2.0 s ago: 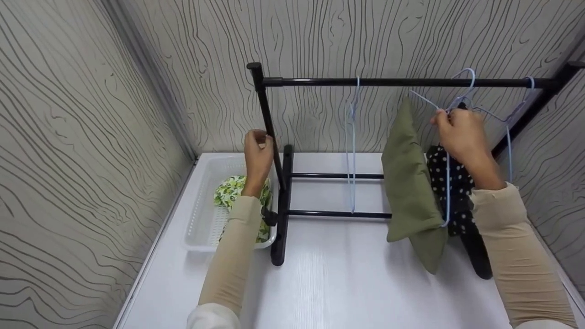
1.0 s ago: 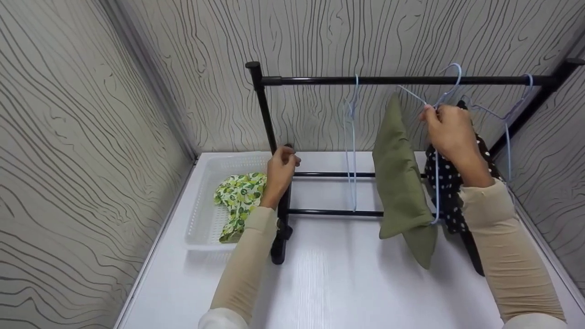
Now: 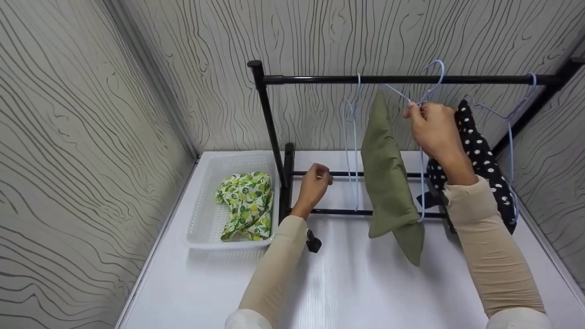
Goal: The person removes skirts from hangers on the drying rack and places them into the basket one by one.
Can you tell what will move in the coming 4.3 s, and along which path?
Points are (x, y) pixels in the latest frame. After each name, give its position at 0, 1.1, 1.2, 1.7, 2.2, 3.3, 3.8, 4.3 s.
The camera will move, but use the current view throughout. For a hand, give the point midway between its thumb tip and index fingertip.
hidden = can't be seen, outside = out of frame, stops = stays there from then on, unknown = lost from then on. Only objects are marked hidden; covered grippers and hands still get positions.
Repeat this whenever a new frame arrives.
olive green skirt: (389, 180) (383, 180) (382, 181) (381, 182) (377, 183) (358, 179) (350, 177) (345, 176)
light blue wire hanger: (420, 135) (411, 137) (411, 138) (411, 139) (413, 141) (410, 145) (407, 149) (407, 152)
left hand: (335, 180) (361, 194) (362, 192) (362, 191) (356, 191) (329, 178) (316, 176) (306, 168)
right hand: (413, 118) (405, 120) (404, 120) (404, 120) (406, 122) (408, 127) (406, 132) (405, 136)

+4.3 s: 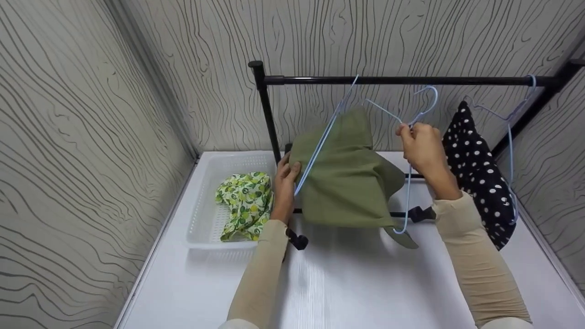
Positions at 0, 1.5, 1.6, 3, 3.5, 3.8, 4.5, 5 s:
olive green skirt: (345, 176) (341, 176) (341, 176) (329, 185) (286, 188) (284, 189) (268, 188) (255, 184)
left hand: (306, 168) (289, 165) (289, 166) (263, 154) (257, 150) (251, 151) (225, 150) (210, 149)

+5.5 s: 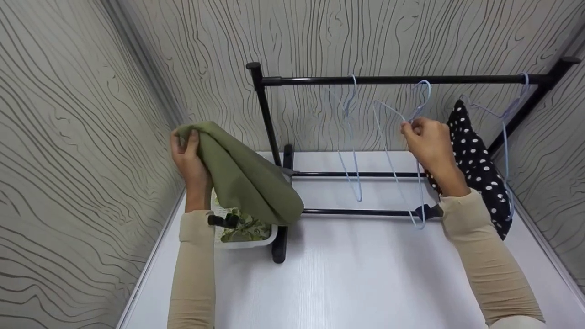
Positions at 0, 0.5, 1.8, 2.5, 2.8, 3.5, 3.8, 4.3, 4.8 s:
olive green skirt: (246, 178) (239, 172) (218, 172) (227, 185) (237, 190) (248, 199) stops
light blue wire hanger: (406, 150) (414, 146) (405, 135) (399, 140) (397, 141) (400, 141) (400, 141) (402, 141) (395, 139)
left hand: (200, 137) (191, 128) (175, 123) (216, 149) (237, 167) (256, 189) (259, 197) (260, 200) (261, 189)
right hand: (410, 135) (413, 129) (411, 117) (402, 123) (402, 126) stops

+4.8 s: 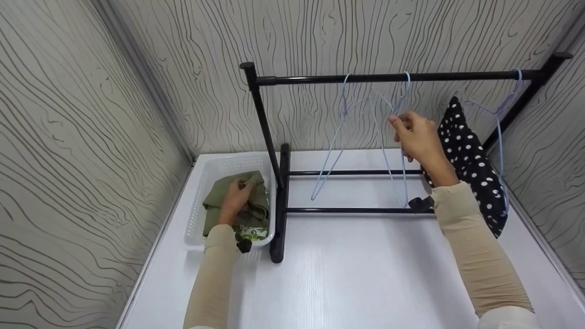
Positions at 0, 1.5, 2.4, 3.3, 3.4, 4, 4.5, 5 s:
olive green skirt: (241, 202) (223, 201) stops
black polka-dot skirt: (469, 169) (469, 169) (469, 169) (469, 169) (469, 169) (445, 170) (443, 173) (438, 175)
lavender-blue wire hanger: (495, 136) (495, 136) (495, 136) (495, 136) (494, 135) (485, 138) (481, 142) (477, 142)
left hand: (258, 189) (271, 143) (279, 139) stops
right hand: (398, 127) (435, 127) (483, 119) (507, 117) (505, 118) (491, 127) (484, 130) (481, 131)

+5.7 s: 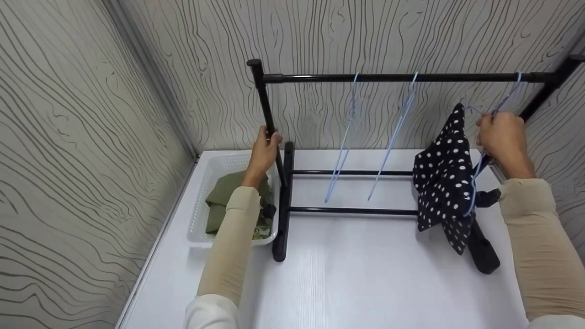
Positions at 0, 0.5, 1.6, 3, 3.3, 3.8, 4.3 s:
black polka-dot skirt: (446, 178) (443, 176) (430, 173) (411, 173) (407, 173) (399, 172) (391, 171)
lavender-blue wire hanger: (481, 144) (477, 143) (462, 139) (441, 138) (435, 137) (429, 136) (419, 136)
left hand: (285, 140) (284, 140) (287, 157) (324, 184) (330, 183) (338, 183) (347, 187)
right hand: (486, 127) (480, 126) (464, 120) (440, 118) (434, 118) (428, 117) (417, 118)

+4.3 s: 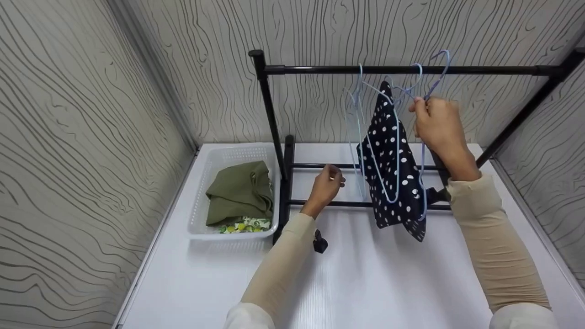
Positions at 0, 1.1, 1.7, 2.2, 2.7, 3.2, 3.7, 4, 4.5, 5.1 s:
black polka-dot skirt: (392, 164) (376, 165) (373, 165) (369, 168) (366, 171) (359, 171) (353, 171) (350, 172) (347, 173) (348, 177)
lavender-blue wire hanger: (420, 130) (403, 132) (400, 133) (404, 135) (406, 138) (407, 143) (407, 148) (407, 150) (406, 152) (407, 156)
left hand: (347, 181) (356, 182) (353, 183) (345, 182) (338, 176) (328, 172) (316, 169) (311, 168) (301, 166) (292, 168)
right hand: (419, 111) (399, 113) (394, 114) (398, 116) (401, 117) (406, 120) (410, 132) (407, 129) (407, 132) (408, 135)

